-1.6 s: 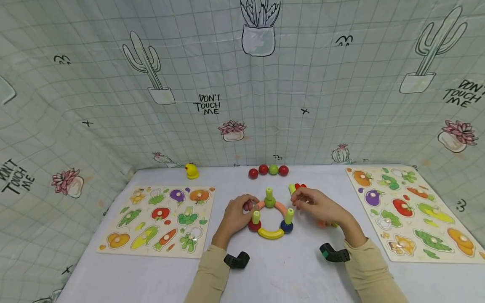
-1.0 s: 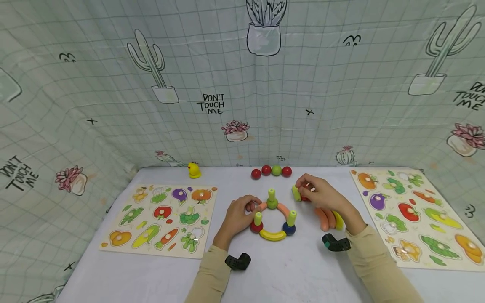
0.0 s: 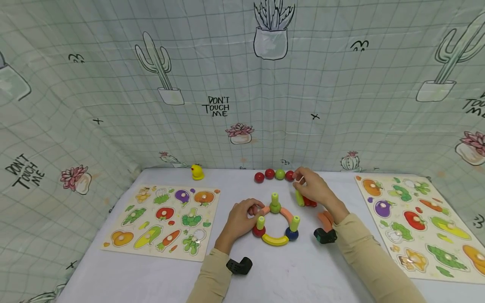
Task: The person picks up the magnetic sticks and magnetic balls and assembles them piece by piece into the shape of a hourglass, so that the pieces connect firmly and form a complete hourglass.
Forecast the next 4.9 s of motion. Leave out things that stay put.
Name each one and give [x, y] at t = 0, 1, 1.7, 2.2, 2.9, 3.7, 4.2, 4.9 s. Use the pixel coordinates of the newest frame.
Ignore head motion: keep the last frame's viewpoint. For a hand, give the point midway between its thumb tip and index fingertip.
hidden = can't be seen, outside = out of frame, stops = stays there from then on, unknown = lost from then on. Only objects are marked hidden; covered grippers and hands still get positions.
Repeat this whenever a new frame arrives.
red magnetic ball: [289, 176] [290, 175] [290, 179] [292, 180] [295, 189] [298, 200] [299, 211] [299, 212]
left hand: [265, 209] [264, 209] [265, 209] [265, 209] [265, 209] [265, 208] [264, 208] [262, 222]
right hand: [294, 181] [289, 174] [288, 180] [289, 180] [290, 190] [295, 199] [296, 211] [297, 219]

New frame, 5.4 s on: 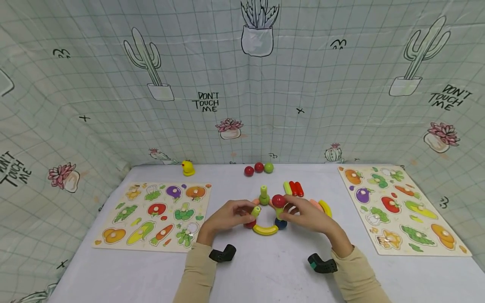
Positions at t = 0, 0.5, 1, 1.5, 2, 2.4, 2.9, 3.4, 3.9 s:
red magnetic ball: [278, 201] [267, 203] stops
left hand: [258, 213] [262, 213] [260, 198] [266, 193] [267, 198] [266, 199] [257, 197] stops
right hand: [280, 211] [273, 212] [272, 212] [272, 213] [272, 212] [273, 210] [279, 208] [295, 193] [299, 185]

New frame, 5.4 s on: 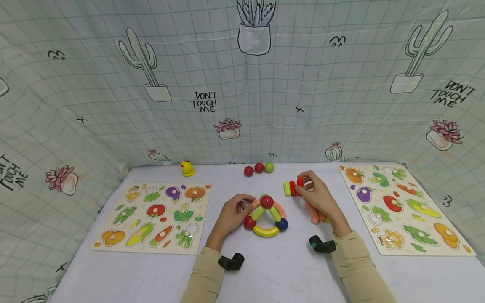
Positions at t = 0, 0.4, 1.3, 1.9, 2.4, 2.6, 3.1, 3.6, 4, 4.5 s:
red magnetic stick: [299, 184] [298, 184] [285, 184] [274, 188] stops
right hand: [298, 182] [297, 181] [287, 179] [278, 183] [278, 182] [281, 176] [281, 176] [282, 178] [281, 175] [289, 179]

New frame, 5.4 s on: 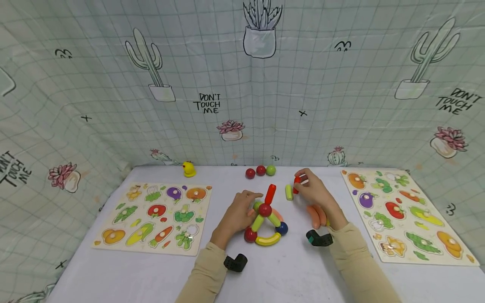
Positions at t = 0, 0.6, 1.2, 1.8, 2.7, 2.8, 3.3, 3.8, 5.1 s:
red magnetic stick: [296, 185] [296, 186] [290, 187] [282, 188] [274, 190] stops
left hand: [261, 204] [263, 206] [262, 208] [260, 203] [273, 205] stops
right hand: [296, 180] [297, 179] [291, 181] [283, 182] [276, 186] [276, 186] [275, 183] [279, 178] [274, 171]

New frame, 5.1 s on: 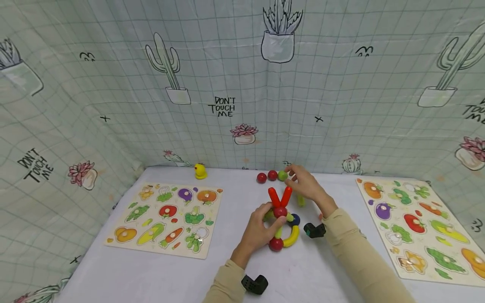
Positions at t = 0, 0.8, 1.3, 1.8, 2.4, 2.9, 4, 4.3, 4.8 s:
green magnetic ball: [283, 176] [283, 180] [288, 179] [289, 173] [282, 172] [271, 178] [267, 182] [265, 185] [263, 187]
right hand: [286, 176] [284, 179] [288, 179] [290, 171] [285, 171] [273, 177] stops

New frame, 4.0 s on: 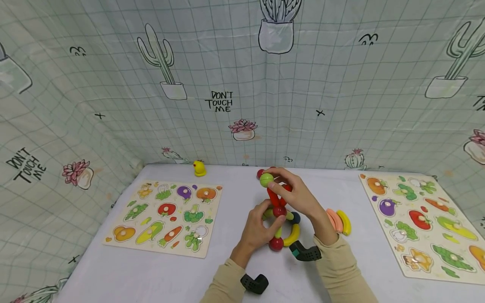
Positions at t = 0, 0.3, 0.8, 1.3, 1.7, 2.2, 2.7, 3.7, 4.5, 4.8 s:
right hand: [269, 179] [269, 179] [270, 176] [282, 168] [278, 168] [273, 172] [271, 174] [262, 177] [261, 174] [262, 171]

